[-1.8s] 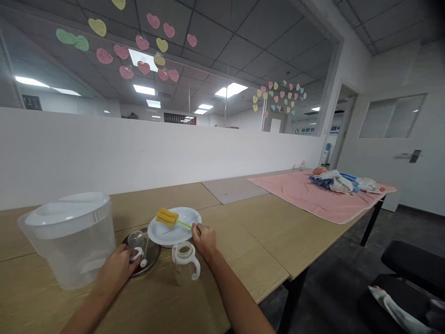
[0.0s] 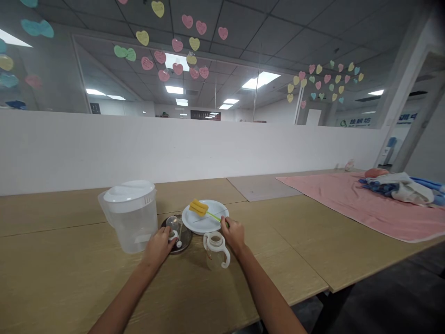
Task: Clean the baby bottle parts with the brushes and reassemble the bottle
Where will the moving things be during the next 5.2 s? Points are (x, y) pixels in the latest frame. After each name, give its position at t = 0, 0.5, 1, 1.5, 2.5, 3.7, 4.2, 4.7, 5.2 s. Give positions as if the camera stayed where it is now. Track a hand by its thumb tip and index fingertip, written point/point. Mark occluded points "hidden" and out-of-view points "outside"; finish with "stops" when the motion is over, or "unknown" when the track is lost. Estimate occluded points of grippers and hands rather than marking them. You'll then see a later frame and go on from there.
yellow sponge brush with green handle: (206, 212) (205, 212) (205, 212) (205, 212) (206, 211) (206, 210) (224, 204) (208, 215) (206, 217)
clear baby bottle with white handles: (216, 251) (216, 251) (216, 251) (216, 251) (216, 251) (217, 249) (183, 230) (169, 223) (170, 223)
left hand: (174, 236)/(172, 234) (174, 236)/(171, 238) (174, 235)/(172, 231) (174, 236)/(172, 234) (175, 234)/(175, 221) (220, 266)/(220, 251) (190, 236)/(179, 224) (175, 228)/(169, 214) (172, 228)/(174, 213)
right hand: (224, 217)/(224, 227) (223, 218)/(223, 226) (223, 218)/(224, 226) (223, 218)/(223, 226) (223, 218)/(223, 226) (222, 216)/(224, 227) (236, 215)/(235, 226) (228, 219)/(227, 228) (226, 220)/(227, 232)

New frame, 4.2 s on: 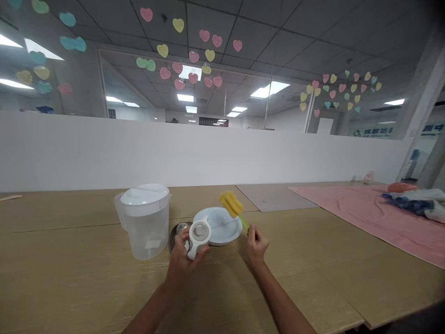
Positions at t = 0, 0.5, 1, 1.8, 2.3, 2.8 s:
yellow sponge brush with green handle: (238, 213) (222, 225) (219, 226) (217, 235) (215, 233) (239, 209)
clear baby bottle with white handles: (195, 239) (181, 231) (182, 230) (186, 233) (189, 232) (181, 231)
left hand: (203, 247)/(191, 232) (187, 236)/(183, 221) (184, 236)/(187, 221) (175, 241)/(198, 228) (186, 236)/(202, 229) (177, 234)/(194, 224)
right hand: (251, 227)/(249, 239) (243, 231)/(242, 240) (241, 232)/(242, 244) (241, 235)/(247, 248) (243, 230)/(245, 244) (258, 221)/(252, 230)

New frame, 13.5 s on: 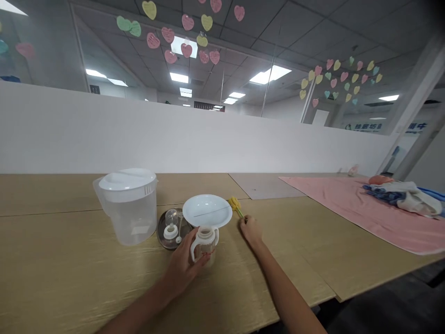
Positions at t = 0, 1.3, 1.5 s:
left hand: (206, 253)/(201, 228) (185, 236)/(184, 233) (186, 235)/(183, 236)

